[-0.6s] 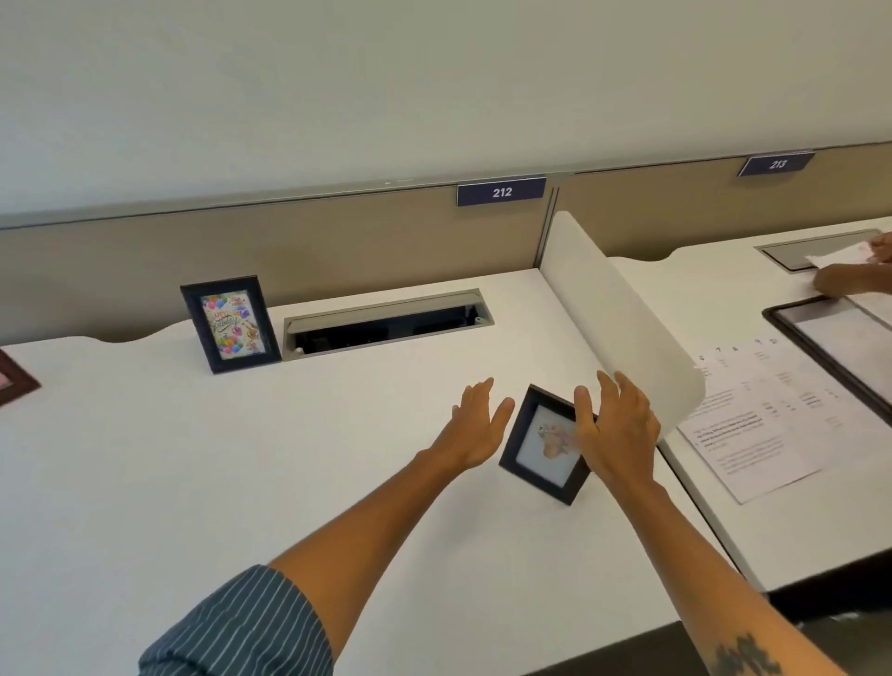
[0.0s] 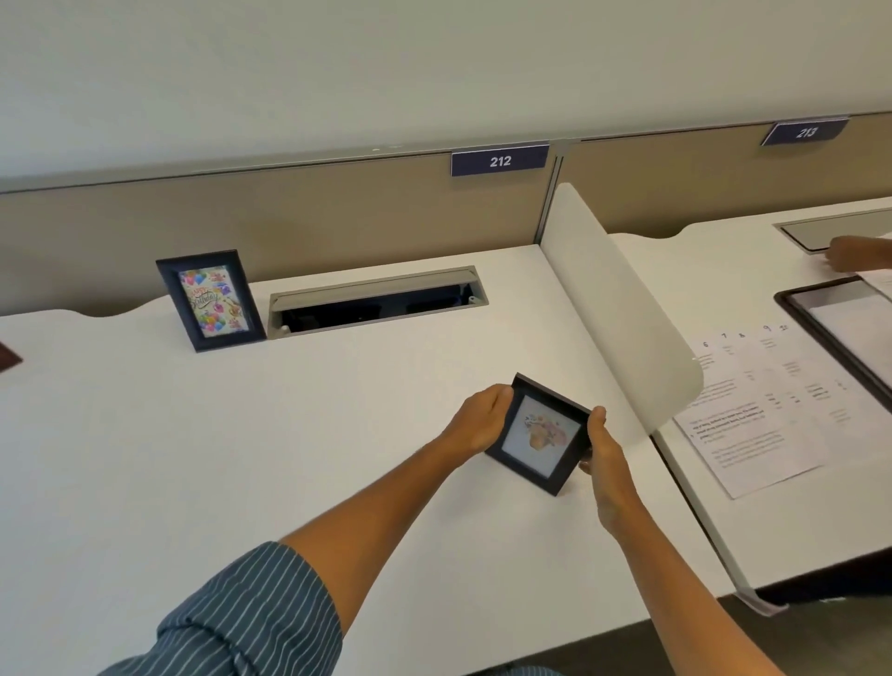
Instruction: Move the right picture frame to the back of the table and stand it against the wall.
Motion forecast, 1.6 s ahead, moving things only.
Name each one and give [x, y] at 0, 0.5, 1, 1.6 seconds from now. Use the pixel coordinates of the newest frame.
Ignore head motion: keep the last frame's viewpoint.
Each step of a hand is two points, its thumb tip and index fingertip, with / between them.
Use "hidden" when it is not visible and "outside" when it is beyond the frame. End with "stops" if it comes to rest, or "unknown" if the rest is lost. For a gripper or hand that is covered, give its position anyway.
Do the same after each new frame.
black picture frame with flower pot print: [539, 433] [539, 429] [526, 346] [528, 257]
left hand: [507, 387]/[510, 415] [500, 394]/[506, 409] [489, 318]/[495, 331] [495, 239]/[499, 252]
right hand: [595, 406]/[560, 418] [587, 396]/[558, 412] [564, 310]/[548, 325] [559, 219]/[545, 234]

